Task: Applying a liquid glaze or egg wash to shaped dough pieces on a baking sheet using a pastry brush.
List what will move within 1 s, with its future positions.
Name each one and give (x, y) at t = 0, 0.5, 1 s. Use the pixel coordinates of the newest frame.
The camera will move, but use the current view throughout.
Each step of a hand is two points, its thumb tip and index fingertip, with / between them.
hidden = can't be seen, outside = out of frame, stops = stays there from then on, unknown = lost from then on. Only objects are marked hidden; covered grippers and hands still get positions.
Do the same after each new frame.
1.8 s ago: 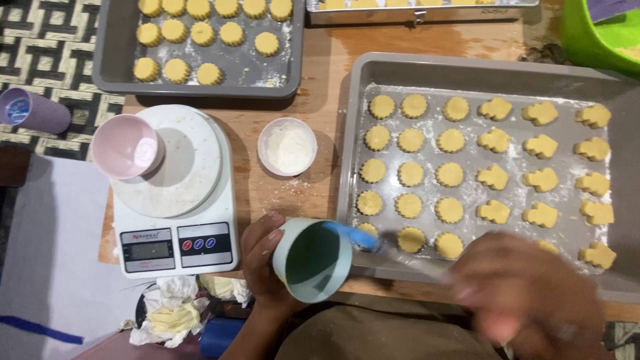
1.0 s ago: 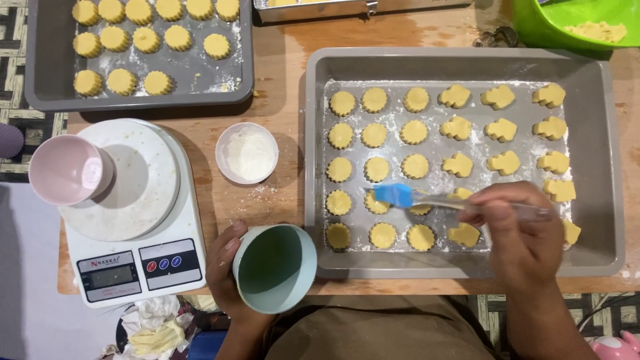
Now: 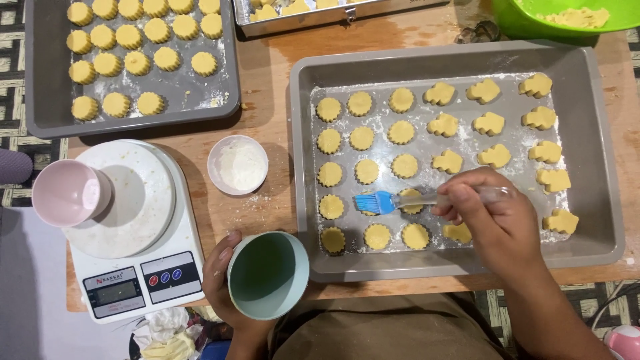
blue pastry brush with clear handle: (432, 199) (443, 197) (456, 188)
right hand: (464, 185)/(448, 192) (472, 180)/(454, 191) (480, 174)/(462, 184)

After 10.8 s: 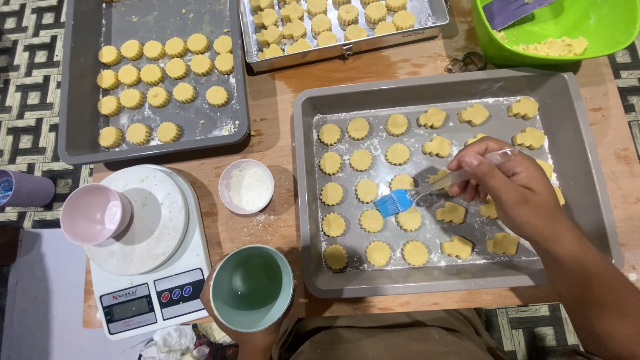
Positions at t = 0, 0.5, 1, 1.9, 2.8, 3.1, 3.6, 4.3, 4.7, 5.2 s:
light teal plastic cup: hidden (280, 279) (282, 287) (289, 292) (292, 290) (291, 290) (290, 290) (282, 289) (274, 292) (276, 293)
blue pastry brush with clear handle: (444, 181) (448, 237) (369, 297) (356, 268) (359, 263) (364, 263) (368, 271) (417, 258) (448, 184) (434, 186)
right hand: (469, 157)/(450, 173) (513, 237)/(484, 223) (421, 312)/(396, 297) (372, 263)/(358, 262) (375, 259)/(362, 257) (381, 260)/(369, 258) (385, 265)/(371, 265) (473, 264)/(456, 256) (480, 176)/(470, 179) (464, 185)/(453, 181)

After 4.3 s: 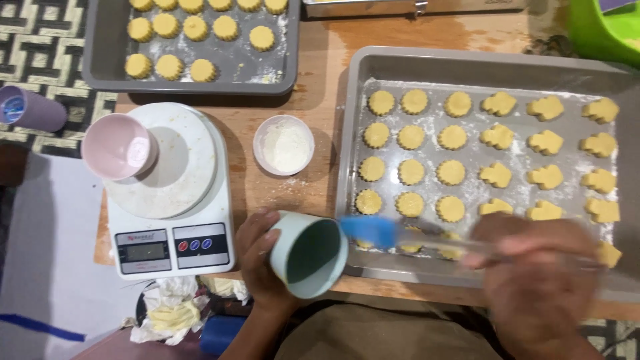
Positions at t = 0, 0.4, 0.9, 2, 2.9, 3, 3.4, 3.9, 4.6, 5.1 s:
blue pastry brush with clear handle: (465, 246) (519, 172) (499, 171) (510, 177) (491, 176) (503, 171) (489, 173) (489, 170) (485, 186) (518, 185)
left hand: (310, 244)/(273, 238) (318, 248)/(263, 239) (313, 243)/(265, 237) (312, 249)/(265, 236) (319, 247)/(265, 236) (320, 249)/(266, 235) stops
right hand: (535, 263)/(514, 251) (565, 167)/(548, 170) (541, 174)/(523, 169) (552, 164)/(528, 170) (536, 161)/(514, 164) (542, 155)/(518, 162) (533, 163)/(512, 162) (532, 165)/(509, 163) (498, 207)/(490, 194) (548, 184)/(530, 194)

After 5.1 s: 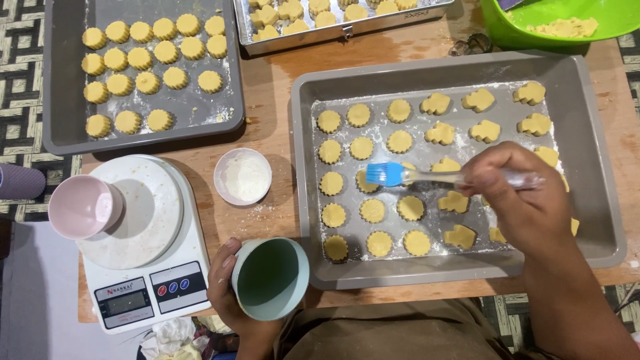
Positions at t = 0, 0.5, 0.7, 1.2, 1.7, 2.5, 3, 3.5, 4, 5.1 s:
blue pastry brush with clear handle: (452, 177) (450, 173) (435, 178) (435, 175) (432, 180) (461, 169) (433, 188) (442, 180) (477, 152) (507, 150)
right hand: (475, 172)/(465, 182) (475, 162)/(463, 175) (458, 167)/(447, 181) (459, 162)/(449, 176) (461, 167)/(448, 179) (491, 146)/(477, 166) (463, 172)/(448, 186) (474, 164)/(457, 179) (529, 136)/(512, 153) (595, 119)/(544, 132)

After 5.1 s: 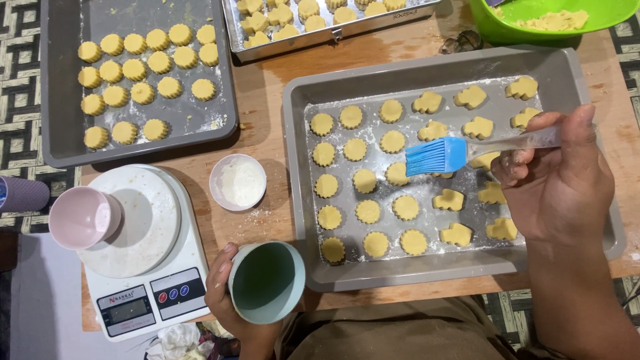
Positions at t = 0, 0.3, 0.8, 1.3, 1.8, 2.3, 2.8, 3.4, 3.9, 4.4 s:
light teal plastic cup: (267, 282) (266, 282) (267, 281) (266, 281) (267, 281) (270, 227) (276, 154) (342, 218) (260, 203) (308, 208)
blue pastry brush with clear handle: (500, 146) (500, 147) (498, 147) (470, 142) (425, 179) (506, 150) (491, 109) (492, 169) (511, 147) (507, 139)
left hand: (287, 273)/(226, 267) (288, 272)/(226, 267) (285, 270)/(226, 267) (284, 271)/(225, 266) (281, 271)/(226, 266) (301, 243)/(224, 194) (296, 198)/(264, 136) (344, 231)/(316, 177) (306, 251)/(221, 175) (314, 225)/(270, 181)
right hand: (586, 112)/(536, 127) (585, 111)/(534, 128) (587, 112)/(532, 129) (530, 133)/(500, 137) (441, 181)/(434, 183) (560, 147)/(536, 149) (627, 99)/(539, 102) (592, 159)/(542, 149) (604, 134)/(568, 128) (595, 129)/(574, 116)

